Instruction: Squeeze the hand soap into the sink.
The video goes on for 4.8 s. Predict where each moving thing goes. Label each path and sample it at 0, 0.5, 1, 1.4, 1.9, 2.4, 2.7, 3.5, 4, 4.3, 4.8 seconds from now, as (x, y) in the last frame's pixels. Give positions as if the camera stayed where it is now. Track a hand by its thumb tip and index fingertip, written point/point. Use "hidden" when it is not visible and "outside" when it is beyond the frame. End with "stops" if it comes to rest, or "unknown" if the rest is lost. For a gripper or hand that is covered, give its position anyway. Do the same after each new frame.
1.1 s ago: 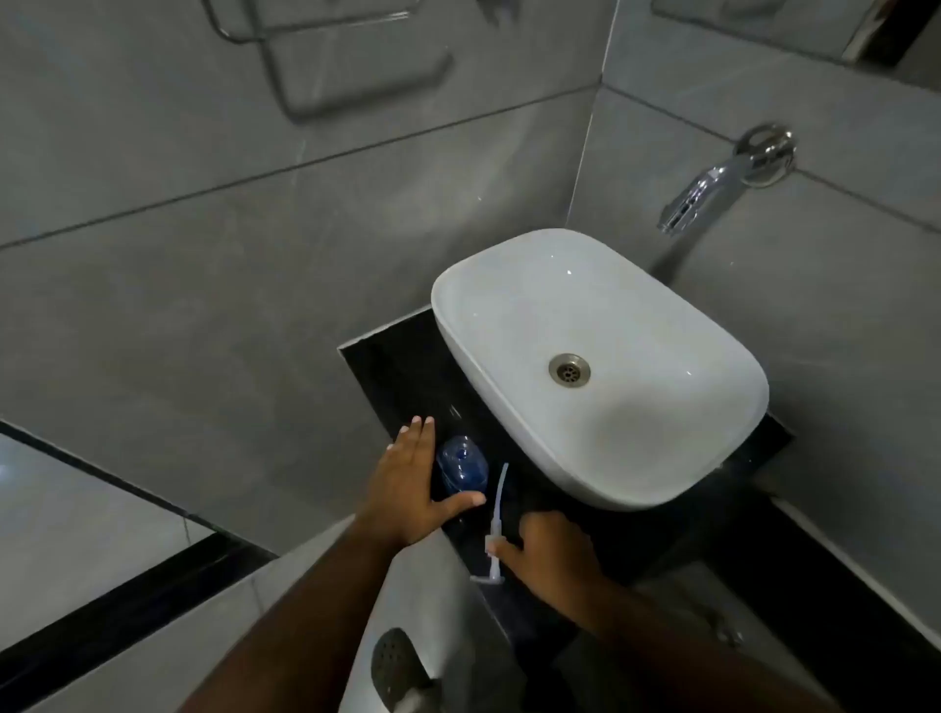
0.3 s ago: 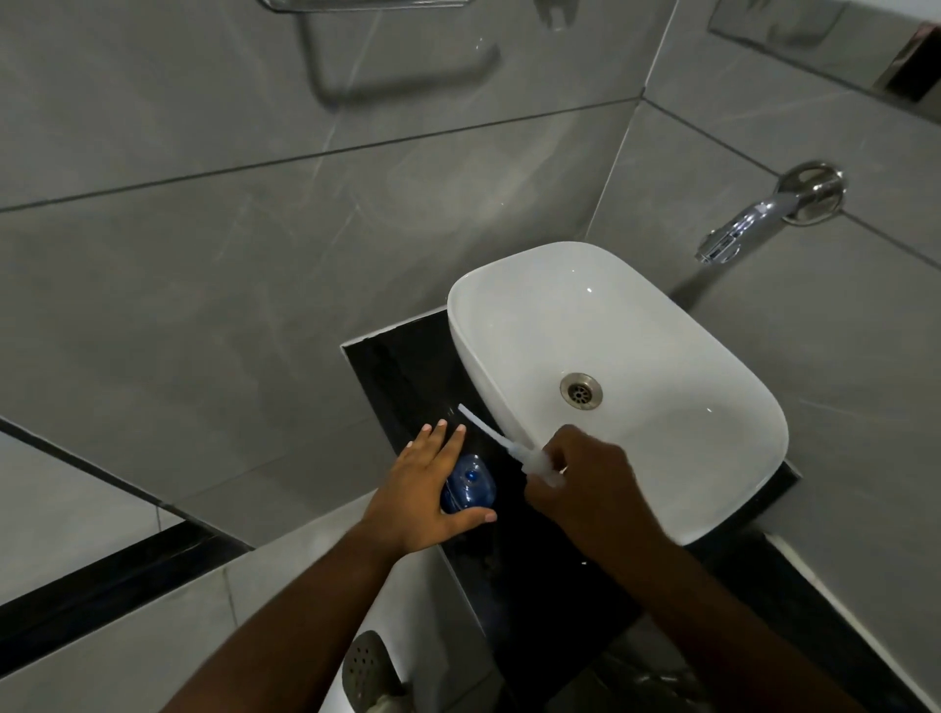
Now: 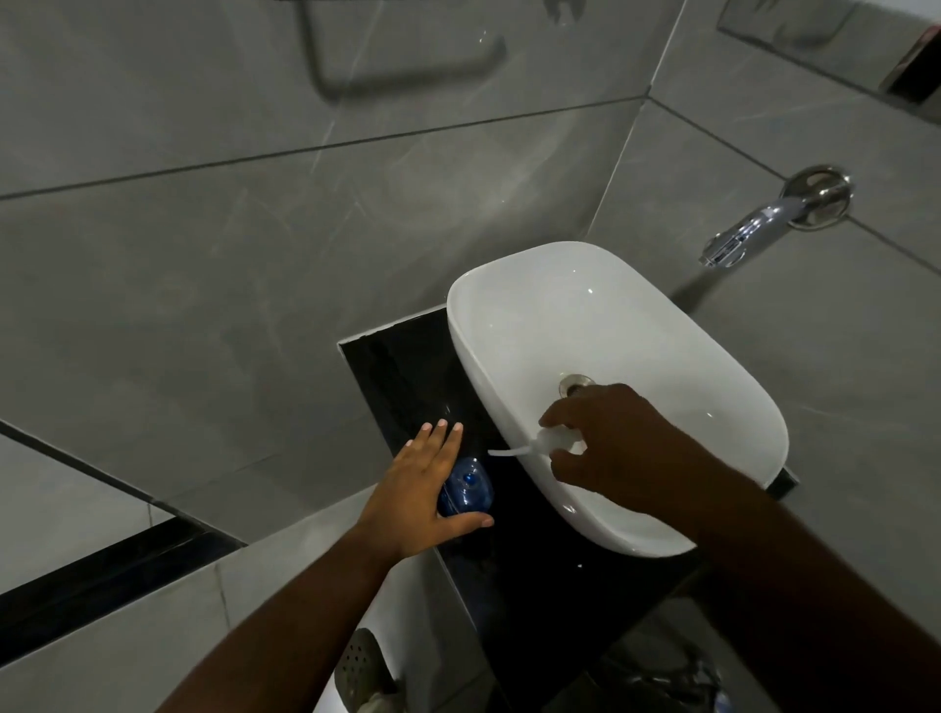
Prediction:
white soap pump with tube: (547, 442) (511, 444) (470, 468) (473, 466) (472, 465) (470, 469) (470, 465) (468, 470) (468, 466) stops
right hand: (543, 455)/(536, 421) (500, 454)/(491, 419) (464, 486)/(465, 456) (459, 486)/(472, 458) (461, 482)/(469, 455) (473, 483)/(468, 462) (461, 490)/(463, 465) (463, 497)/(459, 458) (465, 483)/(477, 470) (466, 485)/(473, 469) (459, 483)/(480, 470)

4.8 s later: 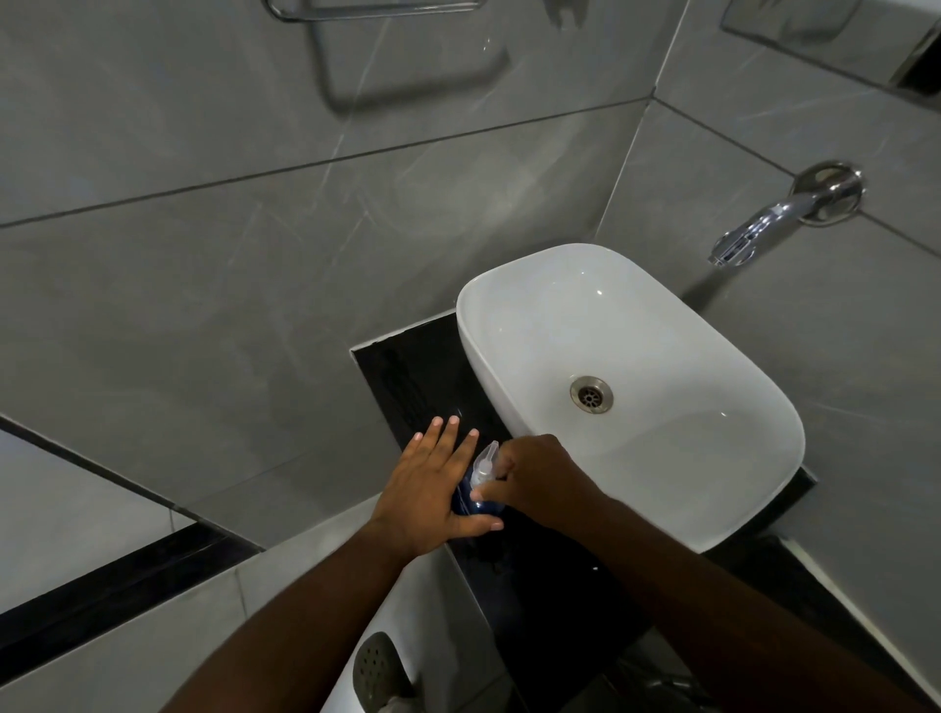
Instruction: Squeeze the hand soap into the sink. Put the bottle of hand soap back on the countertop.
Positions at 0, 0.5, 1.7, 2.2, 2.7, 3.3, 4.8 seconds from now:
blue hand soap bottle: (473, 498) (474, 496) (475, 495) (475, 494) (473, 487) (477, 486) (408, 372)
white soap pump with tube: (484, 466) (483, 468) (485, 466) (485, 467) (484, 466) (487, 459) (414, 352)
left hand: (502, 516)/(474, 429) (503, 516)/(476, 428) (502, 517)/(474, 425) (502, 522)/(477, 429) (496, 525)/(489, 412) (500, 522)/(486, 416) (429, 391)/(404, 352)
right hand: (471, 487)/(492, 473) (476, 488)/(483, 464) (468, 486)/(483, 469) (470, 485)/(487, 472) (467, 485)/(479, 452) (464, 475)/(488, 469) (430, 372)/(420, 376)

